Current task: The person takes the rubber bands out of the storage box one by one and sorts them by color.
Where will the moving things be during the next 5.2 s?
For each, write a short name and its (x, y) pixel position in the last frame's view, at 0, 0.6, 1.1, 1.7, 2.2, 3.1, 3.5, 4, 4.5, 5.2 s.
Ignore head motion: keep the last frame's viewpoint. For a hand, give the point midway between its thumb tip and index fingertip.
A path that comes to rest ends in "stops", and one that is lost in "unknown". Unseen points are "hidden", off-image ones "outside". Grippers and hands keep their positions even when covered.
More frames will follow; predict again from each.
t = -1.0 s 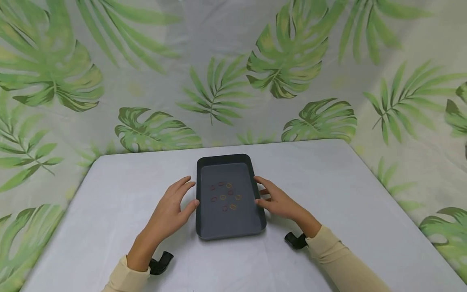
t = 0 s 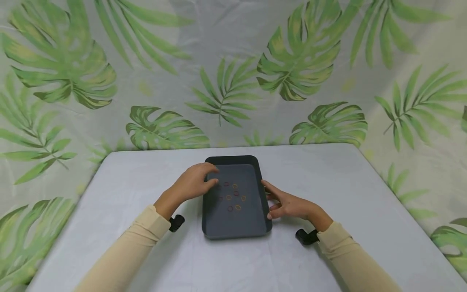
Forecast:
red rubber band: (218, 187) (218, 187) (218, 187) (218, 186) (218, 185) (222, 180) (216, 182) (208, 181) (204, 182) (187, 184)
left hand: (222, 176) (224, 177) (221, 184) (223, 185) (224, 184) (227, 179) (220, 182) (214, 181) (209, 181) (190, 183)

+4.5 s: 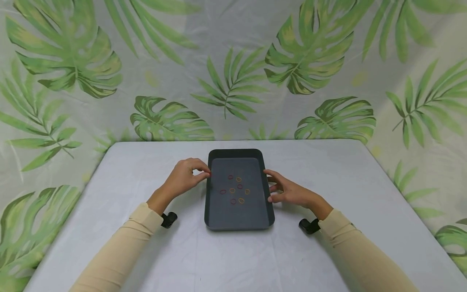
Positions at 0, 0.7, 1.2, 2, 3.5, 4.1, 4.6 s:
red rubber band: (209, 175) (191, 176) (177, 179) (154, 178) stops
left hand: (214, 174) (195, 176) (181, 177) (159, 176) (170, 162) (203, 161) (217, 165)

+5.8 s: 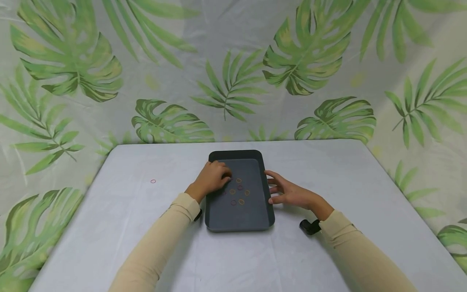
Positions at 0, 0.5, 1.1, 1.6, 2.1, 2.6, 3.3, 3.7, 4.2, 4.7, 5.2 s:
red rubber band: (231, 178) (230, 179) (230, 178) (230, 175) (229, 169) (199, 171) (164, 180) (153, 180) (157, 177) (162, 176) (164, 178)
left hand: (234, 177) (235, 177) (234, 177) (234, 175) (232, 169) (203, 172) (167, 180) (155, 179) (160, 175) (166, 175) (167, 178)

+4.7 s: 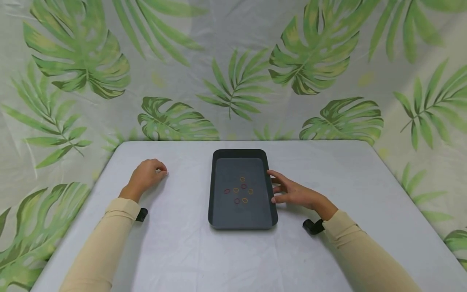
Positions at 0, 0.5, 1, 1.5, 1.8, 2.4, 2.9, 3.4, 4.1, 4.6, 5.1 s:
red rubber band: (227, 191) (227, 191) (227, 191) (227, 191) (227, 191) (227, 191) (227, 191) (227, 191) (226, 190) (226, 190) (227, 181)
left hand: (171, 173) (172, 175) (171, 176) (172, 173) (179, 167) (219, 165) (236, 176) (233, 186) (232, 190) (230, 190) (231, 182)

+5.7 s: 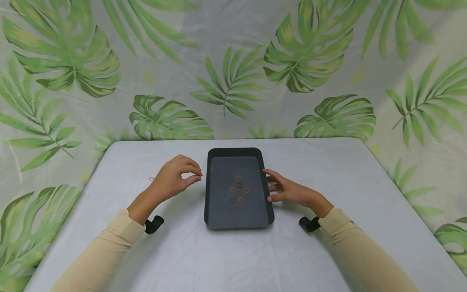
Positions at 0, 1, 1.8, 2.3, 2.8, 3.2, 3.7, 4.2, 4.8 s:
red rubber band: (201, 177) (163, 169) (170, 173) (169, 176) stops
left hand: (205, 177) (167, 171) (173, 173) (173, 176) (173, 176) (172, 177) (171, 172) (188, 163) (225, 179)

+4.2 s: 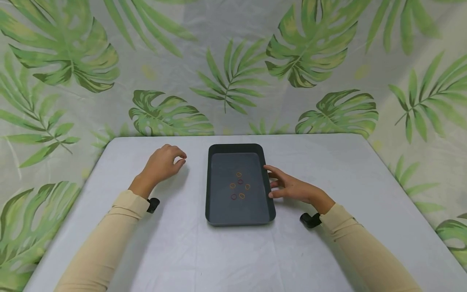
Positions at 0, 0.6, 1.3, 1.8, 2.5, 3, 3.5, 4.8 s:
red rubber band: (234, 196) (234, 196) (234, 196) (234, 195) (234, 195) (234, 186) (218, 183) (158, 177)
left hand: (189, 160) (226, 176) (238, 192) (239, 193) (239, 193) (236, 187) (221, 184) (161, 178)

